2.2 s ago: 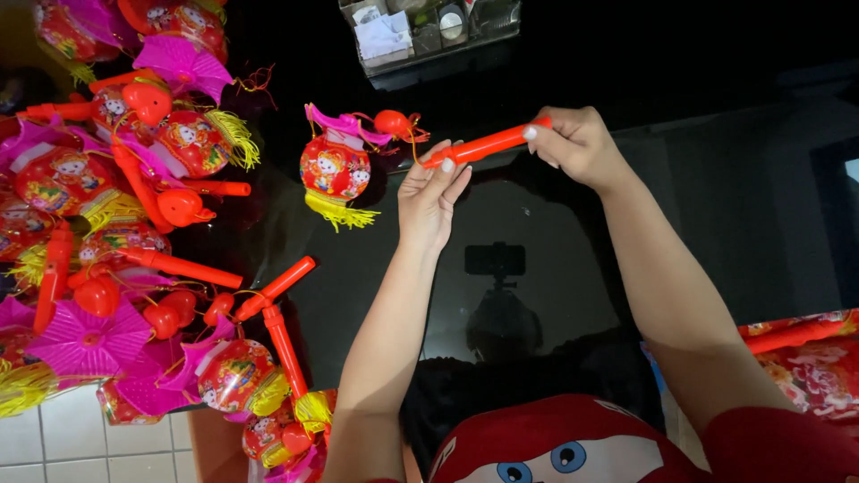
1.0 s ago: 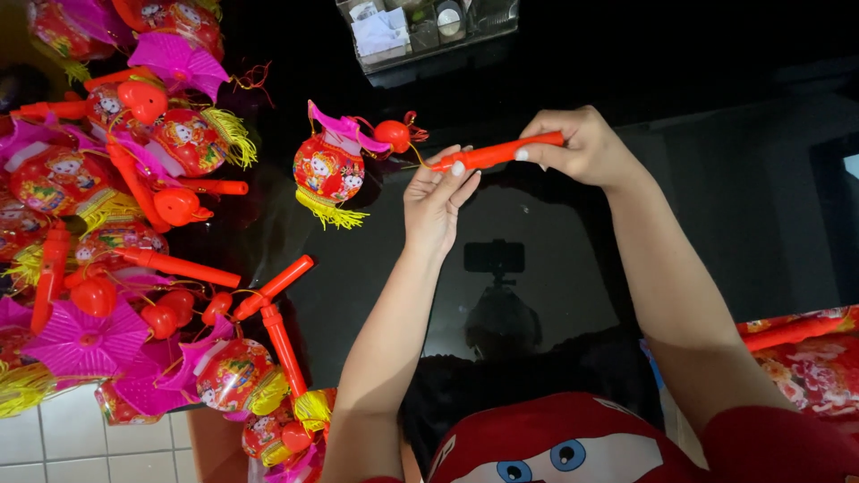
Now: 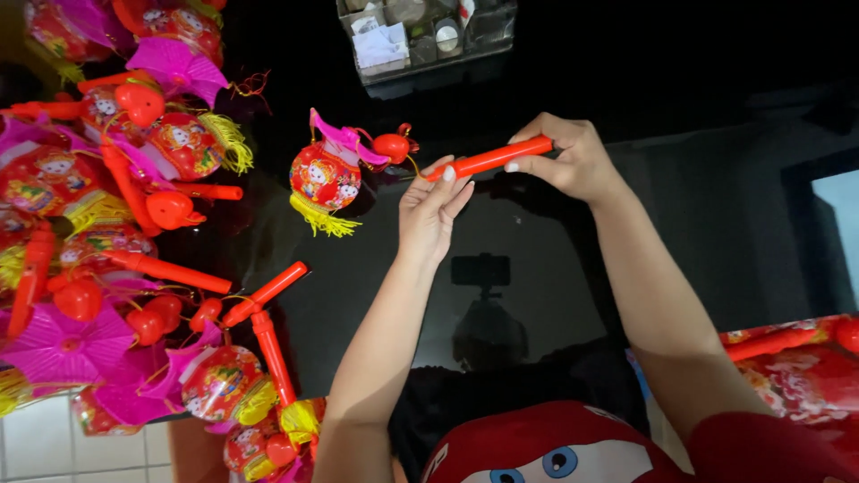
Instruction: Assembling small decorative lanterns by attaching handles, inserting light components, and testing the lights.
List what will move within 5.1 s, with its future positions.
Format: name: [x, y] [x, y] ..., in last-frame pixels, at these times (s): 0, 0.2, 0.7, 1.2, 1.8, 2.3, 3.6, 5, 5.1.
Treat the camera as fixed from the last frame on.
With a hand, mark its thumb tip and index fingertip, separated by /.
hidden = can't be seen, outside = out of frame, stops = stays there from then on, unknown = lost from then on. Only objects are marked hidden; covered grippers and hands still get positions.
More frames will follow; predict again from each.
red plastic handle tube: [499, 156] [500, 153] [500, 153] [452, 214] [477, 176] [554, 142] [533, 146] [481, 170] [481, 169]
blue and white battery: hidden hidden hidden hidden [460, 210] [469, 197] [497, 118] stops
green and orange battery: hidden hidden hidden hidden [461, 189] [464, 184] [471, 67] stops
left hand: [451, 171]/[451, 158] [454, 171]/[453, 157] [443, 166]/[449, 159] [416, 161]/[434, 154] [444, 165]/[463, 159] [442, 167]/[459, 162] [429, 168]/[438, 148] [422, 165]/[422, 150] [422, 164]/[424, 151]
right hand: [506, 161]/[510, 144] [513, 147]/[514, 144] [518, 150]/[522, 142] [460, 232]/[452, 238] [481, 177]/[479, 158] [548, 118]/[544, 112] [530, 115]/[517, 115] [488, 179]/[475, 165] [492, 173]/[478, 163]

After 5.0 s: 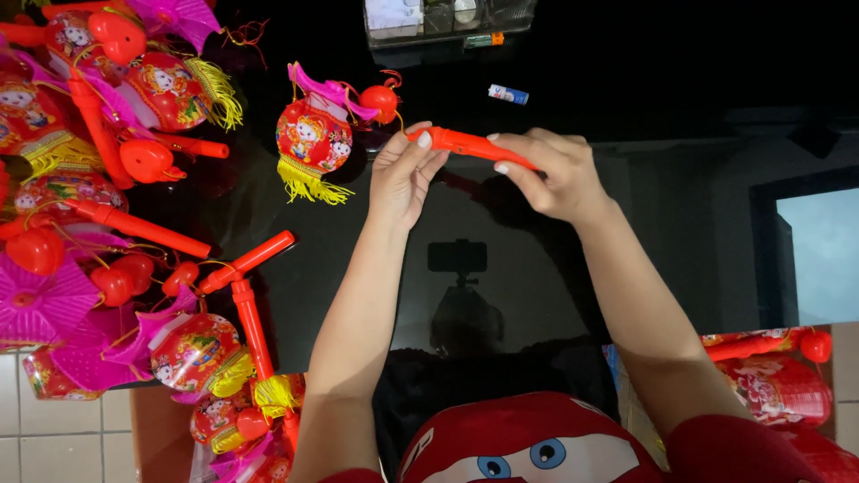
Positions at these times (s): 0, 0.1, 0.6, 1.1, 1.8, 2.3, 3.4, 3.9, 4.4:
red lantern with pink roof and yellow tassel: [314, 134] [314, 134] [314, 134] [314, 134] [314, 134] [314, 134] [506, 281] [532, 384] [509, 343]
red plastic handle tube: [490, 149] [489, 148] [488, 149] [488, 149] [492, 150] [494, 151] [561, 184] [665, 227] [651, 234]
left hand: [426, 138]/[427, 123] [426, 137]/[429, 124] [435, 142]/[431, 121] [432, 142]/[427, 119] [435, 145]/[428, 120] [445, 150]/[435, 122] [492, 270]/[449, 180] [532, 327]/[471, 205] [508, 318]/[482, 252]
right hand: [499, 158]/[488, 142] [503, 153]/[491, 140] [505, 152]/[498, 145] [502, 149]/[511, 151] [493, 153]/[501, 152] [498, 149]/[495, 138] [564, 207]/[547, 172] [678, 241]/[679, 205] [684, 239]/[649, 192]

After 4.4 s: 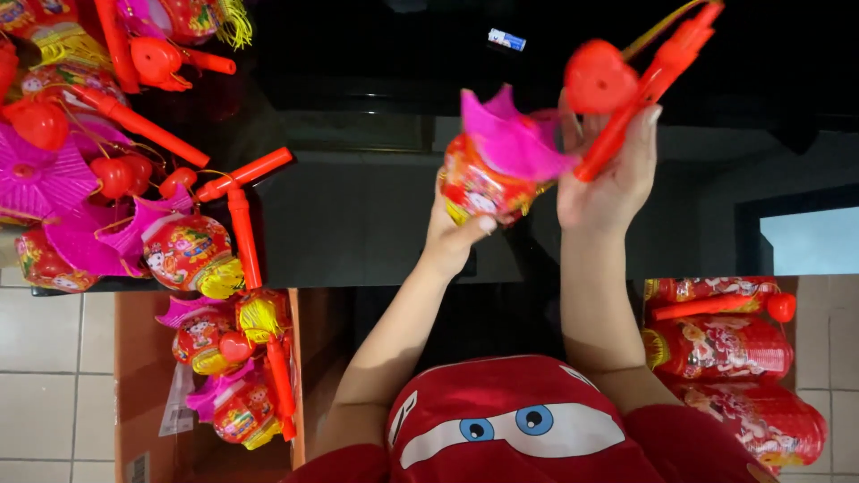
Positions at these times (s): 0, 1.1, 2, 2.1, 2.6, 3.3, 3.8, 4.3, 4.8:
red lantern with pink roof and yellow tassel: [491, 172] [482, 183] [500, 184] [496, 183] [477, 177] [472, 166] [456, 170] [488, 183] [487, 178]
red plastic handle tube: [628, 118] [526, 241] [547, 199] [542, 200] [524, 201] [531, 206] [540, 232] [534, 212] [541, 209]
left hand: [492, 219]/[473, 164] [502, 230]/[435, 136] [464, 194]/[464, 166] [460, 189]/[458, 161] [501, 207]/[453, 148] [497, 213]/[447, 146] [424, 181]/[451, 172] [448, 186]/[474, 174] [432, 194]/[451, 173]
right hand: [657, 116]/[629, 79] [543, 238]/[524, 227] [566, 179]/[547, 171] [565, 179]/[543, 176] [547, 187]/[520, 171] [559, 192]/[519, 183] [568, 214]/[527, 216] [550, 194]/[532, 185] [534, 211]/[525, 199]

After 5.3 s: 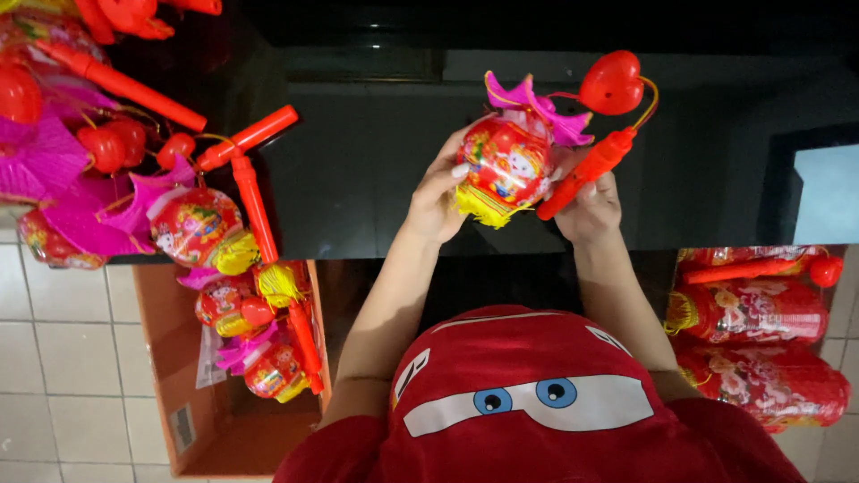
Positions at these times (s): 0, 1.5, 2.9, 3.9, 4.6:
red lantern with pink roof and yellow tassel: [507, 157] [224, 431] hidden hidden hidden
red lantern with pink roof and yellow tassel: [196, 225] [196, 225] [528, 32] [464, 13] [480, 6]
left hand: [468, 167]/[486, 117] [159, 368]/[99, 373] [453, 134]/outside [481, 49]/outside [477, 46]/outside
right hand: [590, 185]/[554, 173] [233, 361]/[218, 349] [548, 114]/outside [469, 77]/[476, 64] [509, 71]/outside

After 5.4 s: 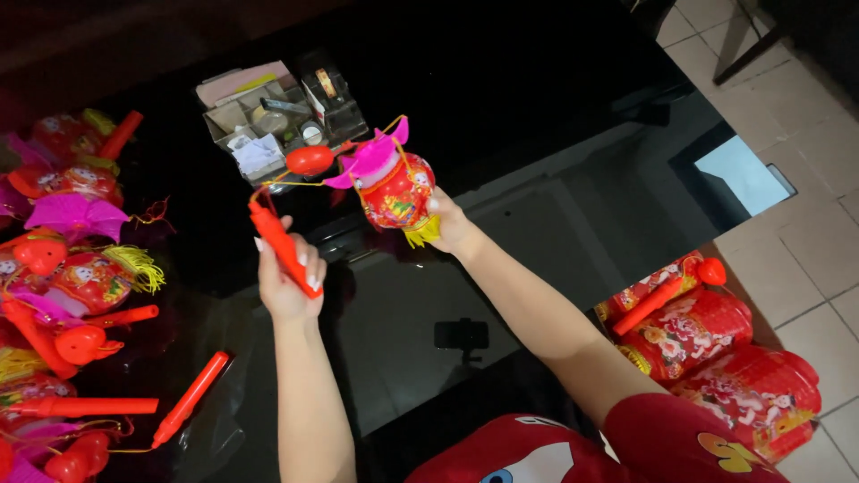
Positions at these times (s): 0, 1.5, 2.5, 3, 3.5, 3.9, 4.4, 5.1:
red lantern with pink roof and yellow tassel: [396, 190] [381, 194] [371, 232] [369, 238] [371, 210] [362, 210] [373, 221] [328, 227]
left hand: [260, 240]/[290, 218] [277, 251]/[280, 218] [290, 234]/[284, 230] [285, 247]/[289, 248] [290, 238]/[287, 225] [351, 250]/[299, 214] [369, 254]/[344, 232] [290, 259]/[325, 249]
right hand: [422, 201]/[393, 178] [392, 237]/[398, 164] [388, 262]/[374, 199] [385, 263]/[365, 221] [391, 239]/[387, 186] [374, 247]/[376, 189] [370, 269]/[371, 252] [389, 263]/[368, 239]

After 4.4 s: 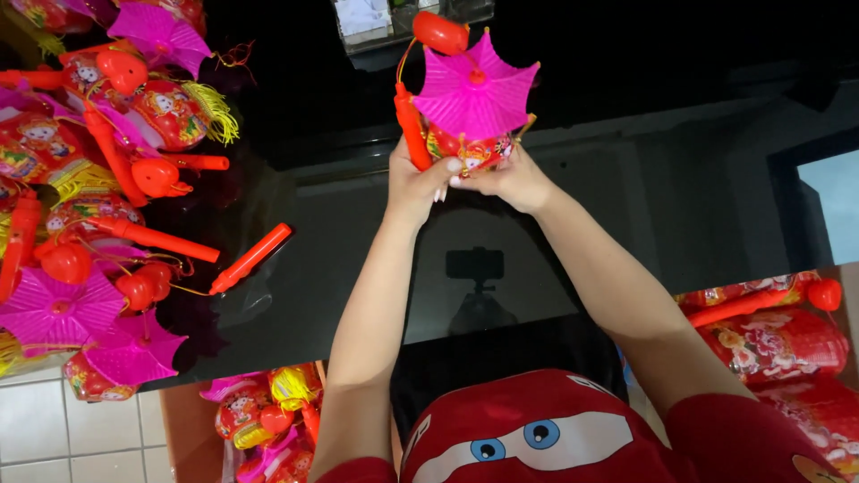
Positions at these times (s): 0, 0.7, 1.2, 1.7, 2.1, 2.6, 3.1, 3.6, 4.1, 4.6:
red lantern with pink roof and yellow tassel: [471, 127] [417, 121] [403, 126] [392, 127] [399, 134] [420, 130] [425, 131] [423, 128] [448, 157] [490, 153]
left hand: [464, 163]/[443, 130] [373, 145]/[410, 144] [351, 151]/[406, 141] [354, 153]/[404, 140] [359, 152]/[408, 141] [369, 150]/[415, 137] [373, 147]/[420, 139] [375, 146]/[421, 140] [394, 169]/[423, 164] [426, 178]/[437, 109]
right hand: [454, 181]/[462, 162] [481, 179]/[464, 146] [457, 189]/[458, 216] [475, 169]/[471, 148] [457, 179]/[455, 185] [465, 179]/[476, 149] [473, 157]/[475, 155] [471, 158]/[474, 154] [500, 175]/[518, 86] [495, 170]/[503, 115]

